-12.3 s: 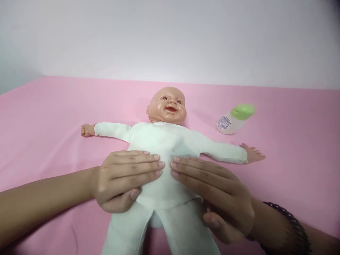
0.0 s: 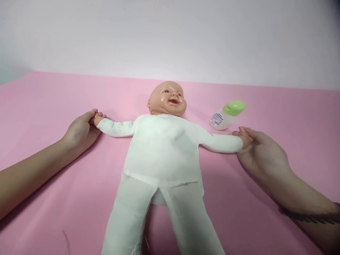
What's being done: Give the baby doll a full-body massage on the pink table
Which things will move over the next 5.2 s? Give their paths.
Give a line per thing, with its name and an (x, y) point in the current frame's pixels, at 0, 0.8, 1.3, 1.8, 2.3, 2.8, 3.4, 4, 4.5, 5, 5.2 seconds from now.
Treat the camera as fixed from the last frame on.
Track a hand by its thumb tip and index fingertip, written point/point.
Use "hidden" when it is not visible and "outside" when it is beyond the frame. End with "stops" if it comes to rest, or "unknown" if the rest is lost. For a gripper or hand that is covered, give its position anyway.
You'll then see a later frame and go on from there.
left hand: (96, 114)/(95, 111) (99, 115)/(96, 112) (97, 114)/(94, 112) (109, 120)/(103, 113) (109, 116)/(94, 108) (114, 109)/(117, 100) (129, 103)/(127, 95) (114, 143)/(118, 133) (130, 101)/(127, 103) (116, 157)/(123, 162) (115, 137)/(121, 132)
right hand: (243, 131)/(245, 130) (242, 130)/(245, 131) (244, 130)/(246, 130) (236, 143)/(240, 119) (233, 133)/(260, 120) (233, 120)/(222, 108) unknown

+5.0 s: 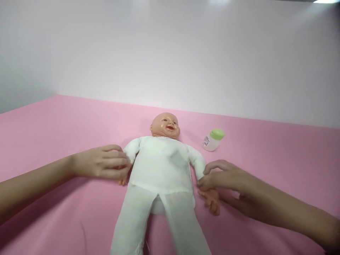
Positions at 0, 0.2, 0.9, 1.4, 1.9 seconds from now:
left hand: (123, 169)/(129, 174) (125, 152)/(131, 148) (134, 133)/(134, 127) (123, 151)/(129, 145) (134, 123)/(131, 123)

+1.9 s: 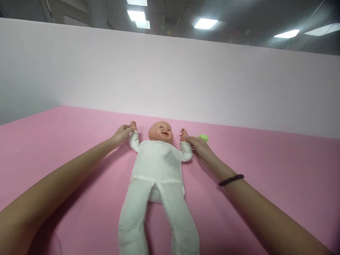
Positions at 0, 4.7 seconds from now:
left hand: (135, 130)/(132, 131) (134, 139)/(131, 130)
right hand: (184, 137)/(183, 140) (216, 233)/(221, 229)

